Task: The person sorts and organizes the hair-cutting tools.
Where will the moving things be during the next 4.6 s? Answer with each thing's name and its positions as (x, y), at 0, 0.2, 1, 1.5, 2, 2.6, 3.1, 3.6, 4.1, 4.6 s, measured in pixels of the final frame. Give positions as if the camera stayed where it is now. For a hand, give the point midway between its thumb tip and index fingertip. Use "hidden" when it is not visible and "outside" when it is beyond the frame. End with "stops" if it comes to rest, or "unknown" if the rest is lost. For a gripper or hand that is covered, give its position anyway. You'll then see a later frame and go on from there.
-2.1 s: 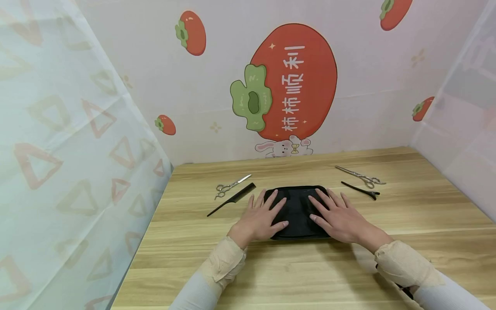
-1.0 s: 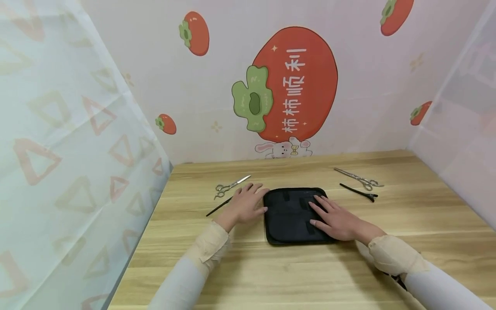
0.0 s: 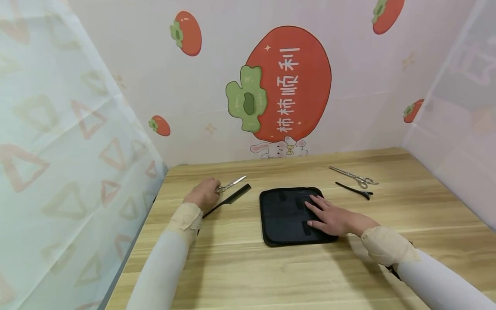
silver hair-cutting scissors: (227, 187) (227, 187) (222, 190) (220, 191) (216, 193) (218, 192) (219, 192) (222, 191) (230, 192) (242, 194)
left hand: (214, 194) (216, 194) (209, 197) (208, 199) (208, 200) (208, 200) (210, 199) (213, 197) (224, 197) (233, 200)

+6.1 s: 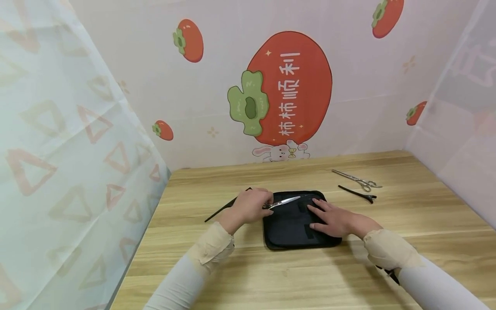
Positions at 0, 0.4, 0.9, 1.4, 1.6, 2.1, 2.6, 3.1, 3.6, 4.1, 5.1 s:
silver hair-cutting scissors: (277, 204) (280, 206) (288, 208) (292, 210) (292, 211) (295, 212) (294, 215) (301, 213) (314, 208) (316, 199) (320, 197)
left hand: (267, 211) (271, 213) (281, 217) (289, 218) (291, 219) (295, 214) (294, 215) (289, 215) (273, 216) (270, 218) (269, 220)
right hand: (306, 217) (305, 211) (291, 217) (284, 228) (282, 230) (283, 221) (286, 220) (296, 226) (308, 217) (315, 207) (320, 198)

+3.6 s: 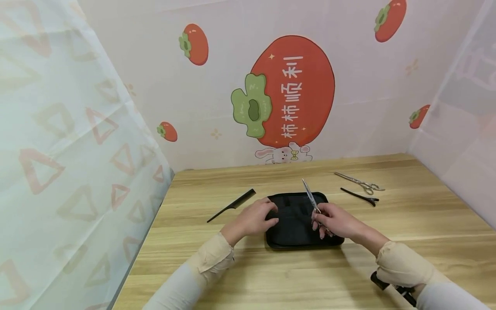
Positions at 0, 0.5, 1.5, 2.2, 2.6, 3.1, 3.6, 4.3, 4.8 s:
silver hair-cutting scissors: (316, 209) (318, 201) (322, 199) (312, 197) (307, 197) (302, 199) (299, 200) stops
right hand: (310, 218) (317, 208) (322, 200) (316, 197) (314, 196) (310, 198) (307, 199) stops

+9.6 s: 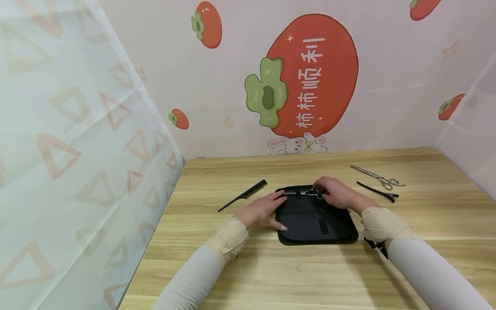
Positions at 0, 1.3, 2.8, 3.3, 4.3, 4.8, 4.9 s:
right hand: (314, 191) (314, 194) (355, 181) (387, 181) (381, 187) (378, 184) (378, 184)

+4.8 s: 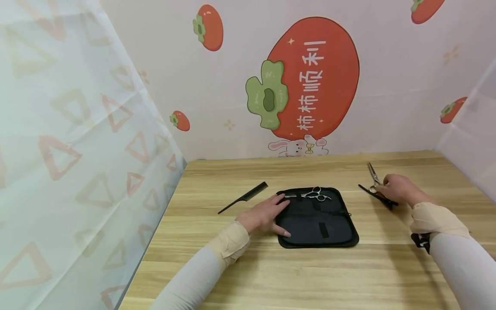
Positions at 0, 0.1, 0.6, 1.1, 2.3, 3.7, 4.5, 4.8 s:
silver thinning shears: (377, 181) (377, 181) (379, 181) (378, 180) (374, 175) (335, 204) (313, 213) (312, 210)
right hand: (380, 187) (379, 187) (379, 192) (379, 192) (377, 187) (332, 213) (307, 218) (302, 219)

